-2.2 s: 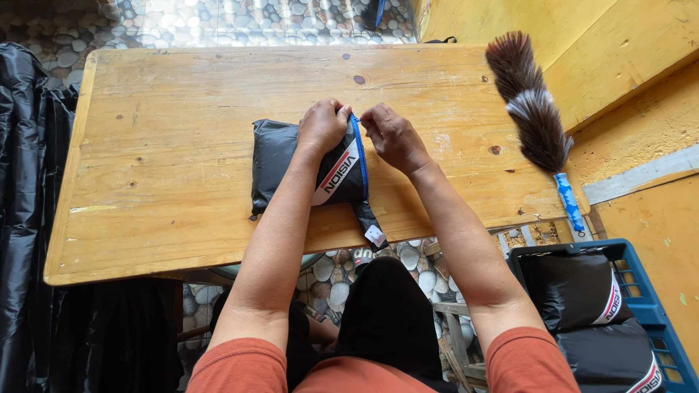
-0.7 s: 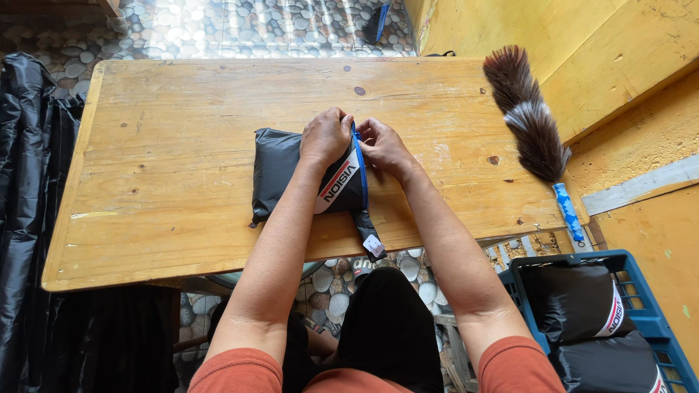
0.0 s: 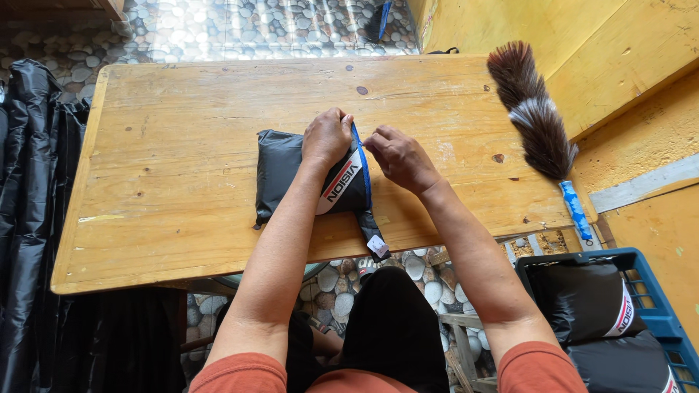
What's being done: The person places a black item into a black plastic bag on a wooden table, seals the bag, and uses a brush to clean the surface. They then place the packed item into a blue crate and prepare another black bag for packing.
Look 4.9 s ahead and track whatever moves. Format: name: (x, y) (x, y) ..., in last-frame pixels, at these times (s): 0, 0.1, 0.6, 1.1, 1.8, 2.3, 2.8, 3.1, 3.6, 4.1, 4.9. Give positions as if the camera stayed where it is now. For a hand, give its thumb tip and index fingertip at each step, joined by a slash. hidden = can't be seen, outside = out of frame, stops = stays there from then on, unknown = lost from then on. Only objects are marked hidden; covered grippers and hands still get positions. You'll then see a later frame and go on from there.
left hand: (351, 116)/(348, 123) (351, 116)/(348, 123) (352, 114)/(349, 122) (351, 114)/(348, 122) (352, 113)/(349, 121) (356, 124)/(343, 114) (352, 158)/(353, 135) (354, 159)/(356, 136) (355, 163)/(357, 138) stops
right hand: (368, 146)/(368, 147) (368, 150)/(366, 150) (352, 162)/(356, 151) (355, 167)/(355, 161) (351, 148)/(357, 142) (350, 157)/(352, 161) (352, 150)/(356, 155) (362, 146)/(359, 150) (368, 148)/(366, 148) (366, 148)/(366, 144) (363, 157)/(367, 151)

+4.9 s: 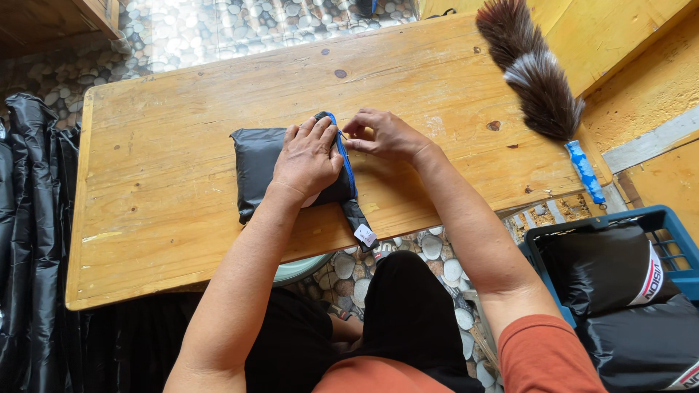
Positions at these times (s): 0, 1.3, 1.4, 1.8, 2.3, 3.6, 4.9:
left hand: (336, 151)/(336, 128) (337, 148)/(334, 131) (336, 147)/(334, 130) (336, 148)/(335, 128) (338, 151)/(314, 105) (328, 113)/(322, 110) (326, 111)/(320, 108)
right hand: (344, 144)/(348, 136) (342, 137)/(346, 134) (341, 137)/(344, 134) (344, 135)/(349, 134) (339, 136)/(342, 133) (334, 138)/(333, 129) (336, 133)/(331, 131)

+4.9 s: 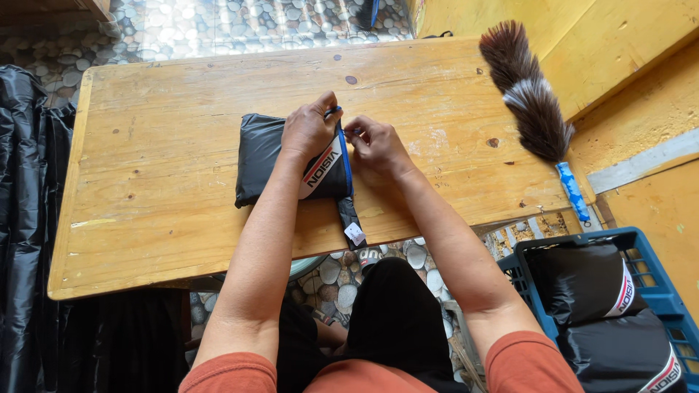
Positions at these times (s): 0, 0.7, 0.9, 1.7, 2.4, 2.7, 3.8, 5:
left hand: (341, 113)/(335, 111) (342, 117)/(334, 114) (342, 118)/(334, 115) (343, 121)/(337, 119) (342, 120)/(335, 116) (341, 119)/(333, 116) (336, 110)/(325, 112) (338, 152)/(337, 140)
right hand: (348, 136)/(344, 133) (328, 152)/(331, 146) (329, 155)/(331, 147) (338, 171)/(331, 159) (343, 149)/(341, 142) (348, 143)/(343, 138) (347, 139)/(347, 142) (342, 136)/(341, 136)

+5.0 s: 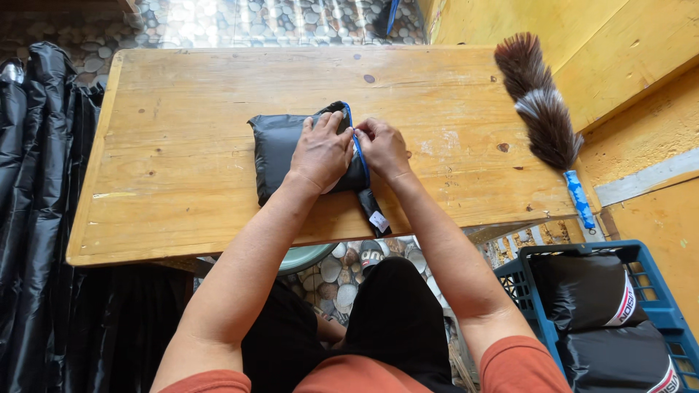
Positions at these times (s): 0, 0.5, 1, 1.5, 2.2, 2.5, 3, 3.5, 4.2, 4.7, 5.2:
left hand: (353, 143)/(352, 133) (353, 143)/(352, 131) (353, 144)/(353, 131) (353, 144)/(353, 131) (352, 144)/(352, 130) (353, 143)/(352, 132) (354, 143)/(353, 132) (360, 151)/(354, 131) (361, 155)/(355, 131) (355, 154)/(350, 128) (325, 130)/(332, 93)
right hand: (357, 130)/(356, 129) (358, 136)/(359, 135) (360, 143)/(361, 137) (353, 150)/(356, 134) (358, 135)/(359, 132) (357, 139)/(362, 135) (364, 152)/(372, 154) (364, 159)/(369, 149) (362, 151)/(367, 152) (376, 187)/(380, 188) (340, 177)/(339, 144)

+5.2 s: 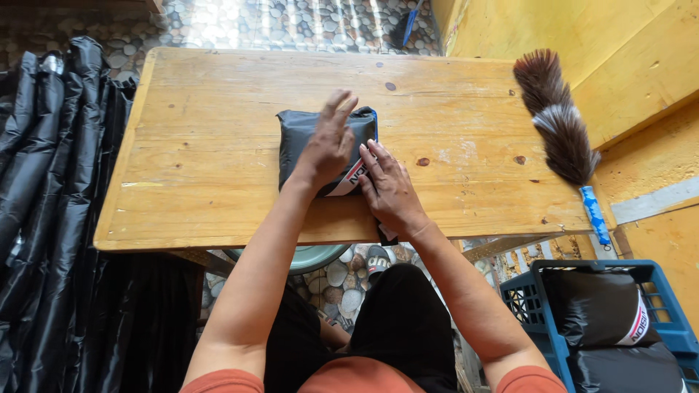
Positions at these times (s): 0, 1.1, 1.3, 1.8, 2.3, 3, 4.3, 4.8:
black VISION pouch with blue zipper: (330, 152) (344, 148) (344, 147) (340, 150) (343, 148) (349, 145) (359, 141) (360, 128)
brown feather duster with blue handle: (565, 140) (555, 140) (510, 139) (390, 168) (415, 163) (356, 202) (448, 185) (344, 201)
left hand: (348, 133)/(357, 98) (317, 146)/(294, 117) (308, 142)/(294, 118) (302, 144)/(295, 122) (301, 142)/(295, 122) (307, 146)/(296, 129) (326, 153)/(360, 145) (330, 155)/(325, 137)
right hand: (359, 179)/(360, 148) (567, 186)/(568, 171) (513, 187)/(524, 172) (417, 234)/(407, 196) (434, 219)/(431, 186) (409, 266)/(394, 230) (462, 251)/(462, 222) (392, 265)/(376, 231)

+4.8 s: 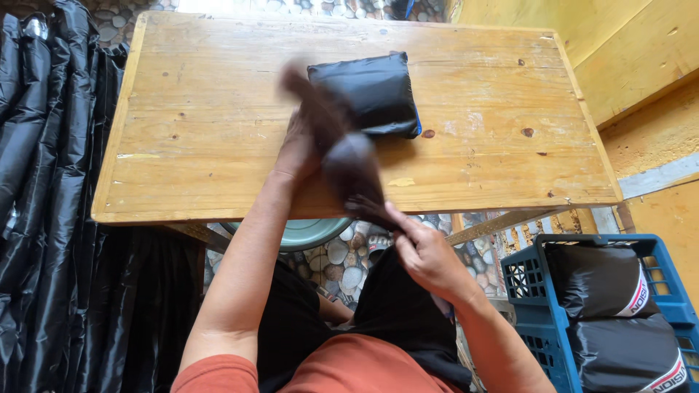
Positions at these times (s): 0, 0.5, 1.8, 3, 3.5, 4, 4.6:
black VISION pouch with blue zipper: (365, 98) (366, 99) (364, 101) (365, 112) (365, 126) (366, 127) (369, 130)
brown feather duster with blue handle: (352, 169) (355, 147) (509, 111) stops
left hand: (334, 126)/(328, 108) (337, 127)/(318, 90) (334, 102)/(312, 88) (360, 88)/(336, 91) (361, 87)/(344, 72) (362, 105)/(354, 76) (361, 108)/(345, 70)
right hand: (399, 236)/(382, 202) (398, 219)/(382, 181) (511, 159)/(512, 135) (379, 75)/(403, 94) (372, 85)/(383, 55) (363, 106)/(368, 82) (361, 93)/(366, 77)

